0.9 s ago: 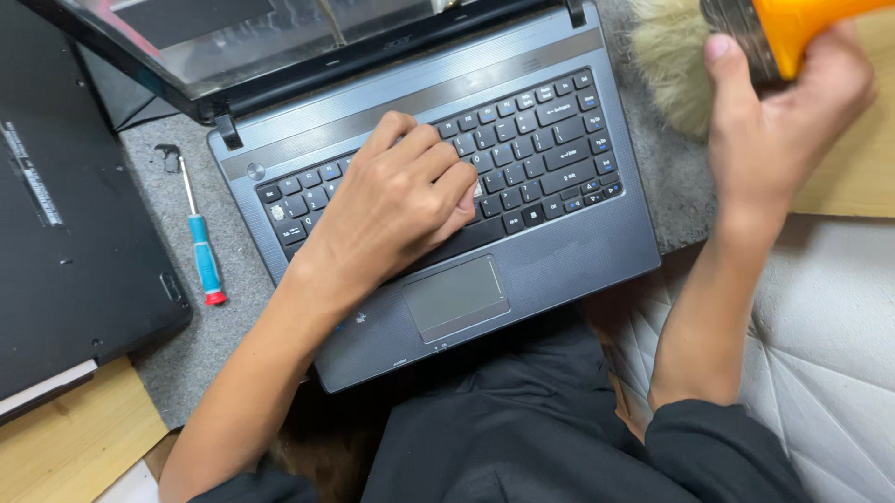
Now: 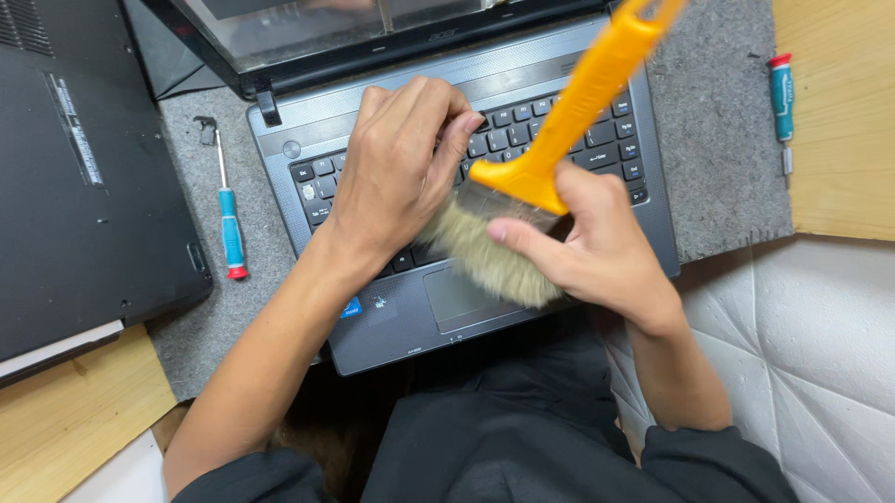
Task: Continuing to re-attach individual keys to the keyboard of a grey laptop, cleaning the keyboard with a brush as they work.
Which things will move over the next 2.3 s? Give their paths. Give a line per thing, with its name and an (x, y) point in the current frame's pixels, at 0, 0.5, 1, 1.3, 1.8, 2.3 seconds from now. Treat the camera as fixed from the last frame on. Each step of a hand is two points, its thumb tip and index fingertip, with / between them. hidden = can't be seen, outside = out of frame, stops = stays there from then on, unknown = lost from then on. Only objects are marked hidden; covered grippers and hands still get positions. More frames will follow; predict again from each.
paintbrush with yellow handle: (509, 207) (768, 40) (761, 50) stops
left hand: (475, 123)/(460, 140) (508, 174)/(478, 182) (516, 186)/(491, 190) (507, 185)/(509, 172) (499, 187)/(496, 150) (500, 192)/(495, 148)
right hand: (505, 223)/(523, 192) (757, 74)/(835, 47) (511, 187)/(518, 190) (528, 183)/(520, 196) (535, 190)/(512, 194) (554, 185)/(520, 196)

